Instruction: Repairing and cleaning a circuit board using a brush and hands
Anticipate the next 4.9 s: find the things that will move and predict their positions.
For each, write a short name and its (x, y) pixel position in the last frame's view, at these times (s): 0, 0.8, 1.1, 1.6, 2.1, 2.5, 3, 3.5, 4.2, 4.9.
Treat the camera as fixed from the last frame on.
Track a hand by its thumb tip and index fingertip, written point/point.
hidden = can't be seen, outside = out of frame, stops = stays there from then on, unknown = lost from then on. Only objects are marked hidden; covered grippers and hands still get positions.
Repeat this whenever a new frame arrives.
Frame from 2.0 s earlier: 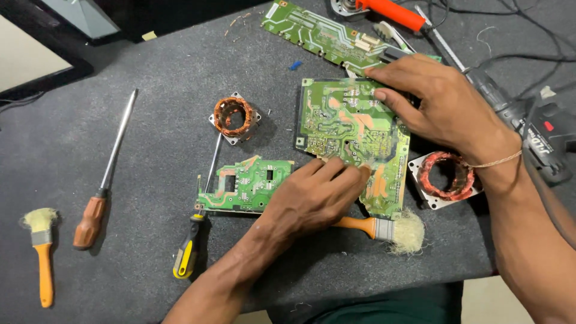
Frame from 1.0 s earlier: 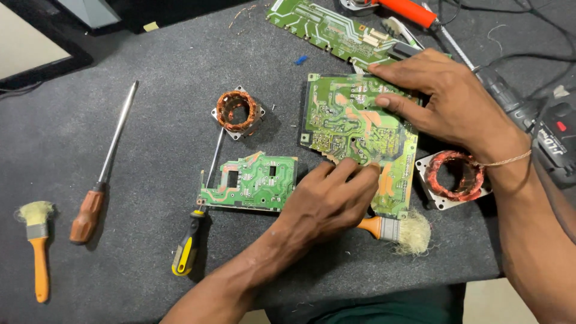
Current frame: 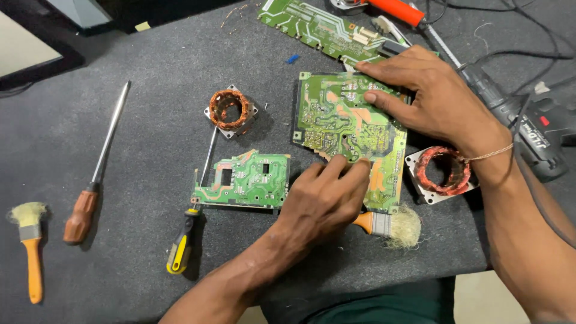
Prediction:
left hand: (363, 172)/(363, 166) (361, 177)/(365, 165) (359, 177)/(364, 165) (362, 177)/(363, 170) (362, 177)/(364, 167) (364, 181)/(365, 169) (366, 173)/(362, 174) (367, 176)/(361, 179) (367, 172)/(361, 181) (367, 170)/(358, 185)

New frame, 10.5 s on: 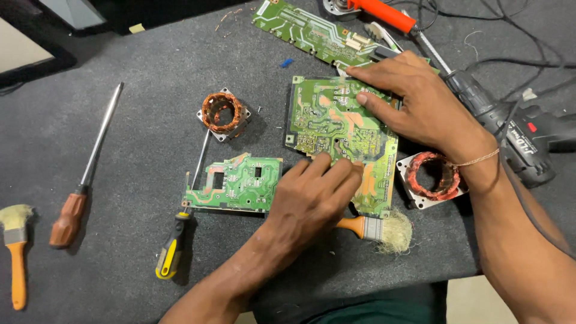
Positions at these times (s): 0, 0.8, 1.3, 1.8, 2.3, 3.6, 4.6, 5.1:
left hand: (358, 170)/(352, 176) (325, 152)/(333, 141) (331, 154)/(337, 152) (352, 174)/(349, 176) (355, 176)/(351, 179) (357, 180)/(352, 191) (358, 181)/(350, 192) (355, 179)/(348, 191)

